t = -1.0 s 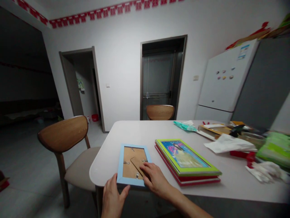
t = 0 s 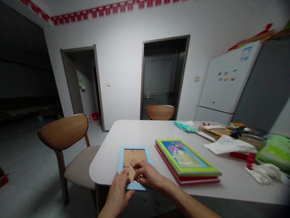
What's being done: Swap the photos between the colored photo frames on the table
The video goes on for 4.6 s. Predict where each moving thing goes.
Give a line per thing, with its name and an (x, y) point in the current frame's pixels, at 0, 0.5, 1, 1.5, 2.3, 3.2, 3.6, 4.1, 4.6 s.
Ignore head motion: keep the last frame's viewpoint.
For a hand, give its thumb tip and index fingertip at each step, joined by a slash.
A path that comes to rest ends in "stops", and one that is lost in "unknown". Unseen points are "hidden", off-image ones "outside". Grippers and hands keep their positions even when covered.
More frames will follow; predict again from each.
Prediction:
light blue photo frame: (135, 168) (137, 169) (136, 170) (137, 172) (138, 169) (142, 168) (143, 168) (146, 161) (148, 170)
brown backing board with stand: (135, 165) (135, 165) (135, 165) (135, 165) (137, 166) (112, 165) (114, 168) (108, 172) (108, 172)
pink portrait photo with beige backing sheets: hidden hidden hidden hidden hidden (141, 166) (142, 166) (143, 159) (127, 165)
left hand: (130, 191)/(132, 183) (130, 192)/(132, 182) (132, 195)/(134, 183) (133, 198)/(135, 181) (137, 195)/(137, 180) (104, 168)/(103, 161) (104, 173)/(104, 164) (147, 177)/(148, 161) (115, 175)/(114, 167)
right hand: (137, 181)/(133, 180) (148, 163)/(145, 163) (136, 164)/(133, 164) (131, 161)/(130, 162) (141, 165)/(140, 162) (150, 164)/(149, 158) (157, 165)/(155, 155) (154, 154)/(154, 143) (159, 166)/(156, 157)

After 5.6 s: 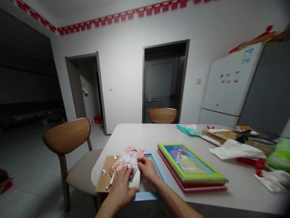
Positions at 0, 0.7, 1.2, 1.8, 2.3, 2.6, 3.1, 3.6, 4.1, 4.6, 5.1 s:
light blue photo frame: (151, 174) (151, 174) (151, 174) (151, 174) (151, 174) (145, 175) stops
brown backing board with stand: (108, 173) (108, 173) (108, 173) (108, 173) (108, 173) (108, 173) (108, 173) (108, 173) (108, 173) (112, 174) (132, 173)
pink portrait photo with beige backing sheets: (128, 166) (124, 157) (139, 168) (147, 171) (146, 173) (144, 173) (143, 174) (142, 175) (142, 174) (144, 168) (144, 168)
left hand: (132, 188)/(132, 168) (119, 163)/(118, 160) (131, 170)/(129, 167) (140, 195)/(138, 178) (142, 198)/(141, 185) (142, 205)/(143, 192) (141, 205)/(144, 192) (141, 206)/(142, 193) (144, 207)/(147, 186) (101, 193)/(102, 177) (129, 190)/(130, 179)
right hand: (139, 163)/(136, 160) (147, 162)/(146, 159) (150, 166)/(145, 156) (154, 162)/(147, 158) (155, 163)/(150, 160) (153, 164)/(152, 165) (152, 166)/(150, 163) (151, 169)/(151, 169) (150, 171)/(147, 165) (117, 191)/(118, 179) (147, 182)/(141, 176)

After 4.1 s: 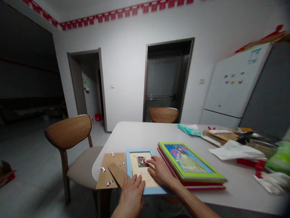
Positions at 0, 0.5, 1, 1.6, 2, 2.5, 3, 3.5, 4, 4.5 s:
brown backing board with stand: (112, 170) (113, 169) (135, 168) (143, 167) (141, 166) (139, 169) stops
pink portrait photo with beige backing sheets: (143, 170) (146, 164) (146, 164) hidden hidden hidden hidden hidden hidden hidden
left hand: (143, 202)/(147, 183) (101, 187)/(102, 173) (129, 186)/(130, 175) (141, 196)/(143, 186) (136, 193)/(138, 179) (137, 194)/(137, 181) (137, 195)/(137, 180) (135, 196)/(135, 176) (136, 200)/(136, 178) (137, 205)/(137, 183)
right hand: (150, 169)/(147, 162) (117, 186)/(118, 174) (146, 178)/(141, 172) (155, 180)/(149, 174) (145, 188)/(140, 185) (150, 166)/(148, 165) (150, 167)/(147, 166) (134, 170)/(131, 173) (139, 155)/(138, 156) (138, 153)/(138, 154)

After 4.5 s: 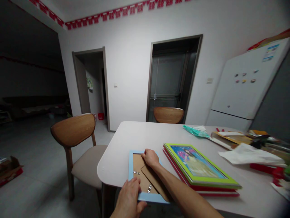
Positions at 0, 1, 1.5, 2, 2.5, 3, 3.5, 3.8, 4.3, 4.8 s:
light blue photo frame: (147, 176) (184, 149) (199, 161) (153, 146) (144, 141) (148, 144) (148, 144) (148, 144) (143, 142) (142, 140)
pink portrait photo with beige backing sheets: hidden (187, 147) (201, 160) (154, 145) (144, 140) (146, 141) (149, 142) (149, 142) (143, 141) (142, 139)
lime green photo frame: (196, 163) (196, 163) (197, 173) (153, 154) (144, 150) hidden hidden hidden hidden hidden
red photo frame: (198, 190) (198, 190) (198, 185) (153, 164) (144, 158) (147, 155) stops
left hand: (144, 207)/(143, 185) (180, 163)/(171, 153) (200, 195)/(185, 168) (139, 162)/(136, 148) (129, 158)/(127, 147) (156, 143)/(143, 121) (137, 129)/(144, 141) (136, 125)/(146, 144) (141, 152)/(136, 151) (142, 152)/(138, 150)
right hand: (143, 153)/(144, 155) (198, 151)/(196, 142) (219, 166)/(211, 165) (165, 151)/(163, 151) (159, 142)/(158, 138) (155, 141)/(157, 121) (162, 132)/(159, 146) (161, 126)/(160, 146) (148, 153)/(149, 145) (149, 154)/(145, 147)

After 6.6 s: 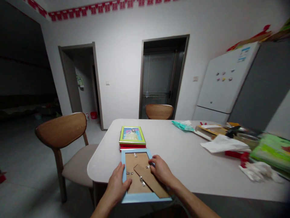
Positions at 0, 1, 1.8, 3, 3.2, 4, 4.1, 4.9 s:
light blue photo frame: (141, 174) (139, 174) (139, 173) (142, 173) (145, 179) (148, 174) (150, 174) (153, 170)
brown backing board with stand: (140, 172) (140, 172) (140, 172) (140, 171) (141, 167) (111, 170) (112, 170) (107, 171)
pink portrait photo with beige backing sheets: hidden hidden hidden hidden hidden (147, 172) (149, 172) (132, 164)
left hand: (128, 178)/(124, 164) (128, 178)/(125, 165) (128, 176)/(125, 165) (130, 176)/(127, 164) (131, 167)/(127, 158) (101, 171)/(98, 162) (101, 172)/(98, 162) (127, 166)/(126, 154)
right hand: (151, 165)/(148, 163) (137, 157)/(134, 155) (130, 168)/(130, 168) (144, 173)/(140, 166) (142, 166)/(138, 159) (159, 165)/(157, 156) (161, 163)/(159, 155) (164, 160)/(163, 150)

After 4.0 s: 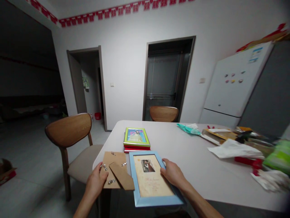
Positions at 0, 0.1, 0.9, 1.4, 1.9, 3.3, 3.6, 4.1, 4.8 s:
light blue photo frame: (152, 177) (154, 177) (158, 174) (159, 176) (159, 177) (158, 179) (155, 175) (157, 176) (154, 171)
brown backing board with stand: (116, 170) (116, 171) (113, 171) (113, 171) (113, 171) (113, 171) (113, 171) (116, 172) (145, 175)
pink portrait photo with beige backing sheets: (151, 175) (153, 175) (137, 165) (135, 174) (135, 174) (158, 174) (154, 173) (157, 172) (158, 162)
left hand: (106, 171)/(103, 162) (106, 172)/(104, 162) (132, 167)/(131, 155) (124, 183)/(122, 175) (134, 200)/(140, 180) (155, 212)/(154, 187) (153, 209)/(156, 188) (110, 191)/(113, 172) (141, 196)/(141, 177)
right hand: (164, 168)/(162, 160) (166, 167)/(164, 158) (169, 163)/(168, 153) (172, 166)/(170, 160) (170, 167)/(168, 162) (166, 162)/(159, 156) (161, 163)/(160, 154) (138, 169)/(137, 161) (160, 185)/(151, 171)

